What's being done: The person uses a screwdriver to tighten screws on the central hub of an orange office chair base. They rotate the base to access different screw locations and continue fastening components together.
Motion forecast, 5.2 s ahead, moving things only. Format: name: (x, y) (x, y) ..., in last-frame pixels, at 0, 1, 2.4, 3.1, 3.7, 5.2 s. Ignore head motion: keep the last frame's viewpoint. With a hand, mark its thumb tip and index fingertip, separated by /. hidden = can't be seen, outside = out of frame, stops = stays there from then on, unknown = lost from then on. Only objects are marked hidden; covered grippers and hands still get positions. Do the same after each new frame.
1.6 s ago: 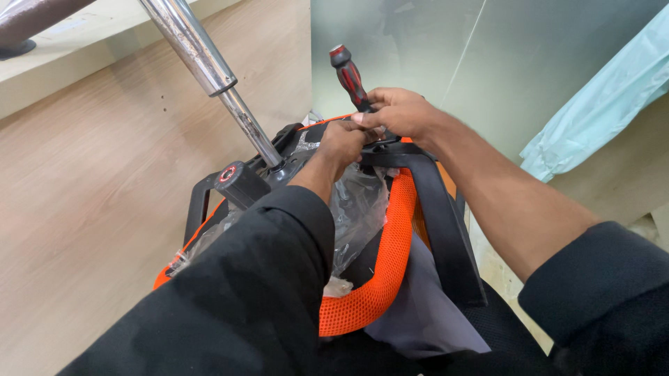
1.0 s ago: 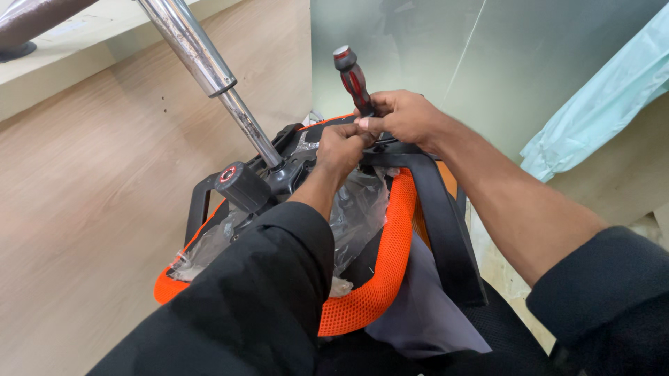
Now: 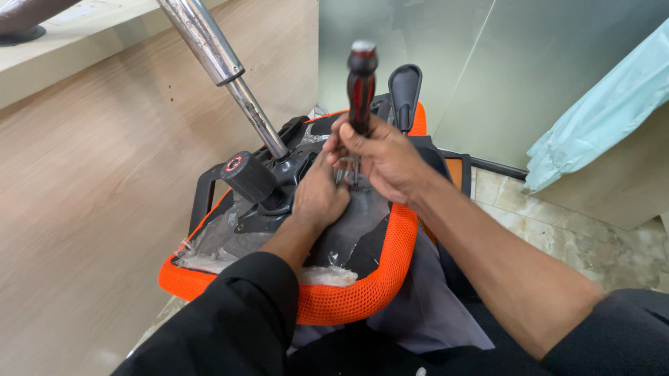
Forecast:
red and black screwdriver: (360, 110) (346, 126) (345, 139) (332, 142) (320, 142) (309, 151)
orange office chair: (308, 204) (299, 204) (283, 212) (277, 214) (286, 214) (292, 215)
left hand: (345, 181)/(334, 150) (263, 179)/(240, 154) (308, 204)/(310, 186) (313, 226)/(307, 209) (312, 227)/(307, 208) (317, 212)/(309, 207)
right hand: (346, 127)/(335, 128) (325, 143)/(328, 143) (314, 157)/(329, 155) (309, 157)/(315, 158) (302, 154)/(306, 158) (294, 170)/(303, 162)

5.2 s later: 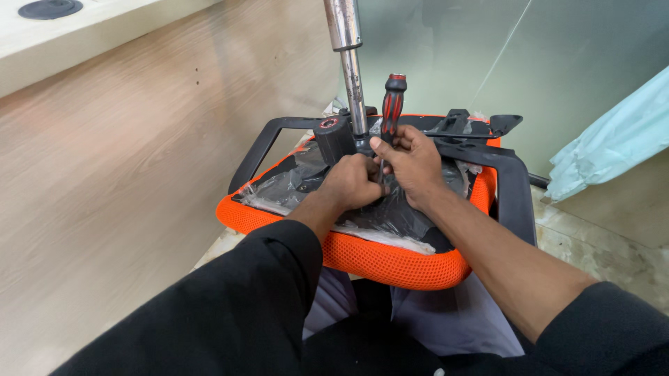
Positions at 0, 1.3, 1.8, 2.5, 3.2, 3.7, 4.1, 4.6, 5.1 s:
red and black screwdriver: (390, 124) (399, 123) (406, 124) (388, 121) (396, 122) (397, 123) (391, 120) (396, 121) (400, 122)
right hand: (374, 141)/(379, 136) (400, 130)/(394, 124) (390, 132)/(387, 132) (387, 138)/(382, 124) (378, 143)/(384, 131) (385, 136)/(386, 125) (389, 137)/(392, 123) (398, 133)/(389, 123) (393, 136)/(389, 131)

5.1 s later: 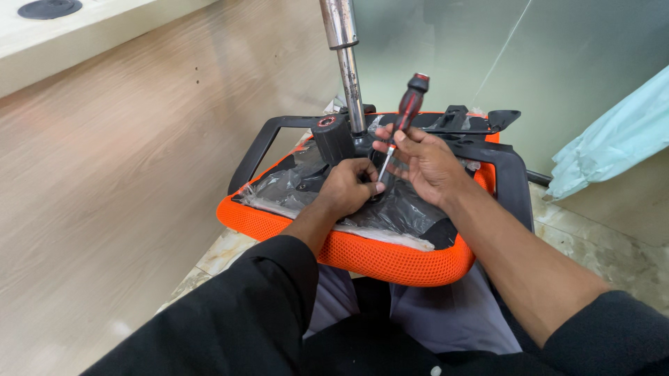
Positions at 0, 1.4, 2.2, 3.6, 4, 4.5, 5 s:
left hand: (383, 188)/(373, 183) (385, 171)/(379, 173) (386, 174)/(380, 173) stops

